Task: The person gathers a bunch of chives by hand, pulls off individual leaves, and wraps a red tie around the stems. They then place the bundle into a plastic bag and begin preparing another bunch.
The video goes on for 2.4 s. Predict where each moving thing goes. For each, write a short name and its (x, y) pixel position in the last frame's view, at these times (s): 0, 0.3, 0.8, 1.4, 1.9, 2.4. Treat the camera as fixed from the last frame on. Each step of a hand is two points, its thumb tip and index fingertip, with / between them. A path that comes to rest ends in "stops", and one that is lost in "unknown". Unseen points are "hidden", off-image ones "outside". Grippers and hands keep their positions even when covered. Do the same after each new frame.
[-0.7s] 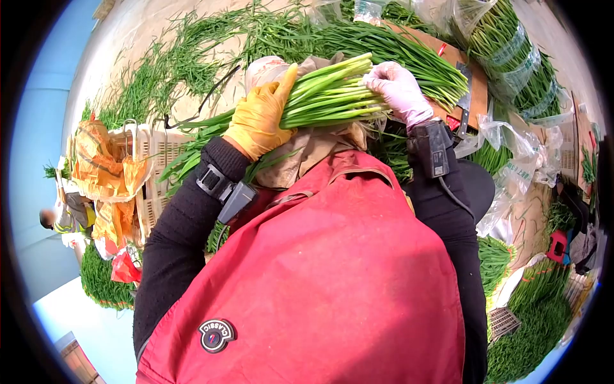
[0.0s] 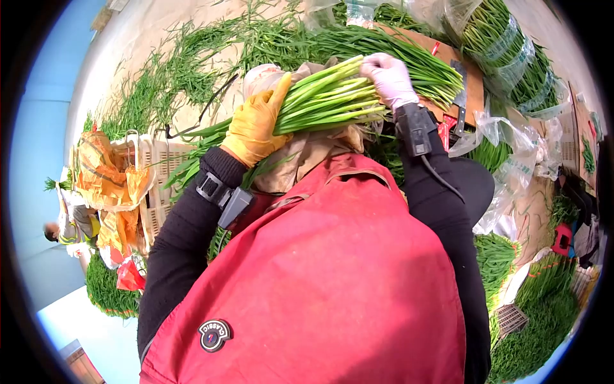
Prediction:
bunch of green chives: (302, 106) (297, 104) (284, 92) (269, 94) (252, 115) (231, 127)
left hand: (287, 134)/(286, 75) (287, 133)/(283, 74) (278, 129)/(263, 68) (254, 134)/(238, 77) (241, 151)/(222, 98) (225, 163)/(205, 115)
right hand: (368, 66)/(368, 64) (387, 128)/(378, 126) (328, 113)/(308, 86) (326, 154)/(322, 143) (315, 128)/(313, 135) (302, 111)/(289, 90)

